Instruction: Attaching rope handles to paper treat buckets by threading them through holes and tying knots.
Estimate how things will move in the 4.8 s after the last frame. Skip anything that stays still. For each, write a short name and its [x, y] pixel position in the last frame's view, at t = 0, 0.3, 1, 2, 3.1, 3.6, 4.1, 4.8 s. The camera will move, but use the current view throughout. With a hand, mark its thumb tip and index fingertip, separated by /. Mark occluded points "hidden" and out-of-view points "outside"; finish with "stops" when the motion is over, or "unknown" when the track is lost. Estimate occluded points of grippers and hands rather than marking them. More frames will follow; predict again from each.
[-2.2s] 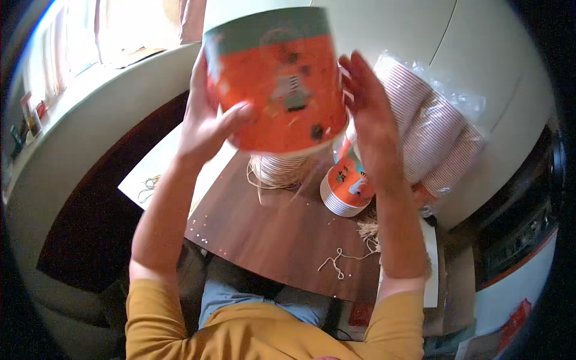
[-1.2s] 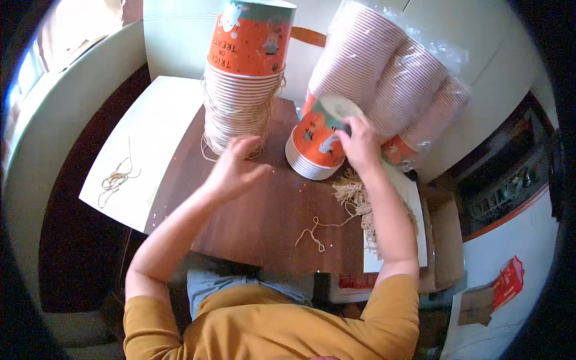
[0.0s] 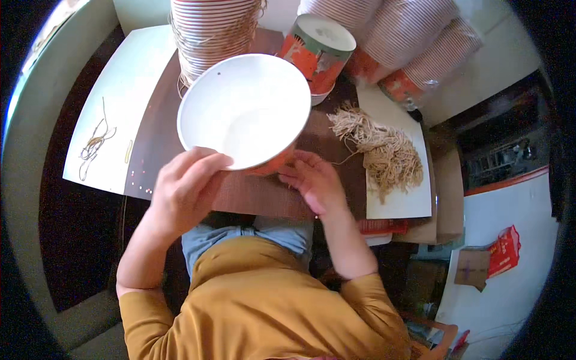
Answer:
orange paper treat bucket: [248, 117] [217, 141] [216, 140] [236, 142] [263, 148] [262, 149] [257, 153] [256, 163]
piece of twine rope: [344, 159] [289, 182] [316, 179] [205, 96] [298, 120] [296, 121] [206, 143] [202, 225]
left hand: [221, 174]/[227, 162] [201, 196]/[208, 182] [248, 227]/[247, 218] [191, 113]/[193, 96] [203, 144]/[207, 131] [200, 143]/[200, 139] [175, 144]/[185, 148] [221, 201]/[221, 193]
right hand: [302, 163]/[298, 154] [297, 187]/[296, 173] [264, 220]/[263, 213] [224, 97]/[230, 96] [222, 131]/[226, 133] [216, 136]/[218, 136] [220, 141]/[229, 139] [224, 267]/[218, 253]

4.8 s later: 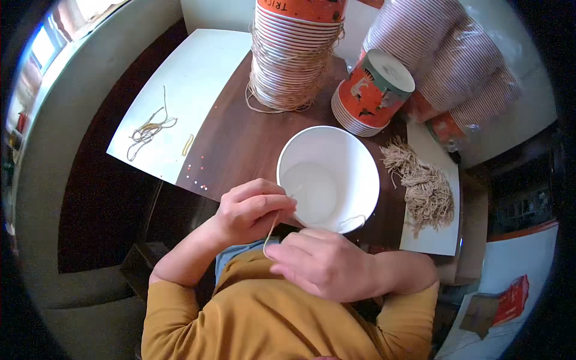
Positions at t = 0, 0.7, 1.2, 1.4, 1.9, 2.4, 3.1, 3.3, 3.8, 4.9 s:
orange paper treat bucket: [327, 180] [316, 182] [303, 171] [324, 171] [324, 162] [317, 158] [263, 141] stops
piece of twine rope: [273, 228] [282, 231] [278, 218] [291, 205] [298, 205] [290, 198] [276, 185] [272, 186] [269, 185] [266, 186]
left hand: [288, 209]/[294, 202] [266, 218]/[269, 211] [269, 212]/[269, 206] [284, 199]/[284, 194] [284, 208]/[285, 203] [276, 205]/[275, 199] [262, 199]/[258, 195] [258, 200]/[256, 195] [256, 196]/[256, 193] [257, 203]/[256, 196]
right hand: [286, 268]/[284, 255] [284, 219]/[286, 213] [296, 226]/[296, 220] [300, 218]/[302, 211] [308, 216]/[310, 207] [292, 210]/[293, 202] [274, 198]/[261, 191] [275, 196]/[257, 189] [277, 197]/[253, 186] [264, 194]/[260, 191]

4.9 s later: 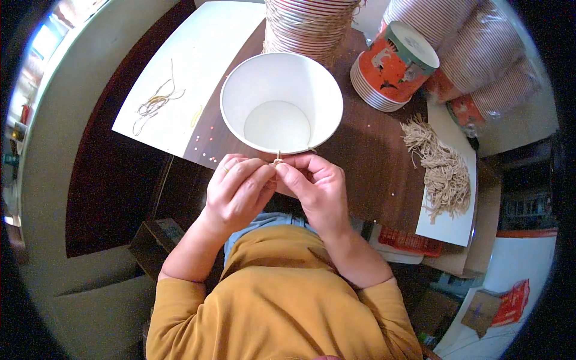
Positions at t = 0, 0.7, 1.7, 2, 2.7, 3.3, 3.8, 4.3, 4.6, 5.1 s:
orange paper treat bucket: [281, 105] [282, 103] [263, 109] [264, 109] [263, 107] [278, 117] [311, 131] [386, 155] [386, 155] [382, 147]
piece of twine rope: [283, 157] [284, 156] [274, 165] [273, 164] [274, 170] [265, 193] [274, 143] [344, 151] [374, 166] [413, 166]
left hand: [271, 176]/[271, 167] [275, 173]/[275, 162] [256, 175]/[258, 168] [256, 176]/[256, 171] [264, 183]/[262, 181] [248, 216]/[245, 214] [124, 93]/[138, 91] [305, 112]/[306, 107] [355, 134]/[360, 117] [339, 125]/[334, 109]
right hand: [279, 166]/[275, 163] [288, 162]/[279, 156] [296, 158]/[280, 157] [294, 158]/[281, 159] [284, 173]/[283, 162] [279, 182]/[278, 175] [363, 175]/[364, 168] [398, 145]/[390, 101] [355, 104]/[344, 107] [408, 108]/[409, 108]

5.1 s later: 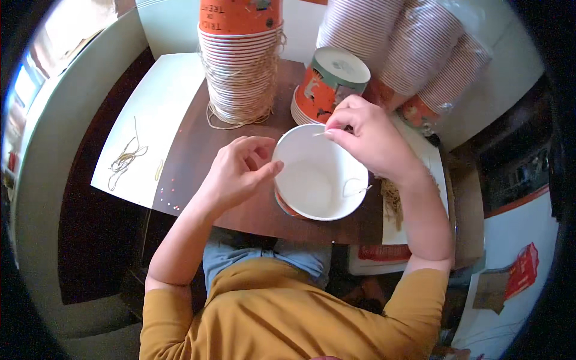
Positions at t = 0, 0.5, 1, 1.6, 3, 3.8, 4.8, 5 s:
orange paper treat bucket: [319, 174] [295, 188] [299, 186] [293, 196] [307, 204] [308, 203] stops
piece of twine rope: [348, 184] [334, 192] [326, 196] [327, 210] [272, 190] [272, 187] [290, 190] [293, 188]
left hand: [272, 163]/[268, 149] [260, 152]/[252, 154] [254, 157]/[268, 142] [264, 154]/[260, 153] [249, 197]/[255, 184] [252, 199]/[256, 186] [262, 192]/[261, 188] [267, 192]/[265, 188]
right hand: [332, 133]/[335, 132] [331, 156]/[335, 157] [334, 157]/[338, 157] [328, 173]/[332, 171] [279, 187]/[284, 190] [278, 185]/[281, 191] [276, 198]/[276, 195] [282, 190]/[281, 185]

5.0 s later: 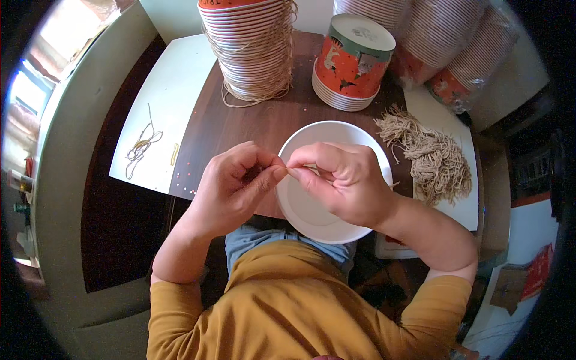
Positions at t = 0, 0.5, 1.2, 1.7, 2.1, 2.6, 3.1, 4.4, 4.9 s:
orange paper treat bucket: [333, 184] [333, 184] [331, 184] [331, 184] [333, 185] [332, 185] [330, 185] [316, 198] [329, 187]
piece of twine rope: [311, 169] [291, 174] [288, 173] [284, 171] [286, 170] [283, 171] [297, 171] [267, 181] [275, 185]
left hand: [282, 174]/[279, 169] [270, 184]/[281, 172] [265, 175]/[272, 163] [266, 178]/[273, 166] [268, 178]/[273, 165] [268, 178]/[273, 166] [269, 181]/[269, 172] [256, 203]/[269, 204] [271, 194]/[282, 192]
right hand: [297, 171]/[297, 166] [291, 175]/[291, 181] [292, 171]/[297, 177] [290, 168]/[295, 174] [291, 169]/[294, 174] [289, 171]/[292, 175] [289, 181]/[292, 172] [277, 146]/[267, 132] [297, 204]/[297, 196]

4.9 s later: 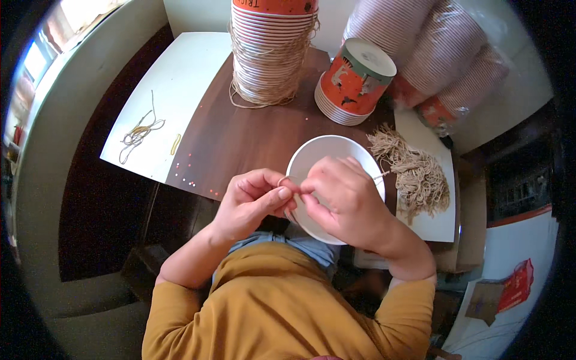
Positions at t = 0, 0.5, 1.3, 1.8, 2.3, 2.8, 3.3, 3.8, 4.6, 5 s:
orange paper treat bucket: [334, 187] [349, 178] [296, 123] [237, 123] [244, 128] [227, 136] [226, 136] [241, 132] [235, 161] [219, 165]
piece of twine rope: [290, 181] [345, 190] [279, 164] [251, 149] [245, 138] [236, 143] [230, 149] [241, 166] [218, 203] [218, 189]
left hand: [286, 188]/[294, 188] [306, 199]/[309, 191] [275, 174]/[273, 170] [252, 175]/[248, 171] [250, 182]/[249, 175] [248, 195]/[247, 187] [241, 197]/[235, 200] [244, 189]/[240, 194] [183, 181]/[195, 186] [191, 173]/[209, 187]
right hand: [307, 199]/[310, 191] [319, 211]/[327, 205] [290, 175]/[290, 167] [264, 173]/[254, 165] [265, 179]/[258, 175] [261, 172]/[249, 171] [260, 166]/[251, 170] [258, 191]/[256, 173] [241, 208]/[243, 207] [253, 188]/[250, 155]

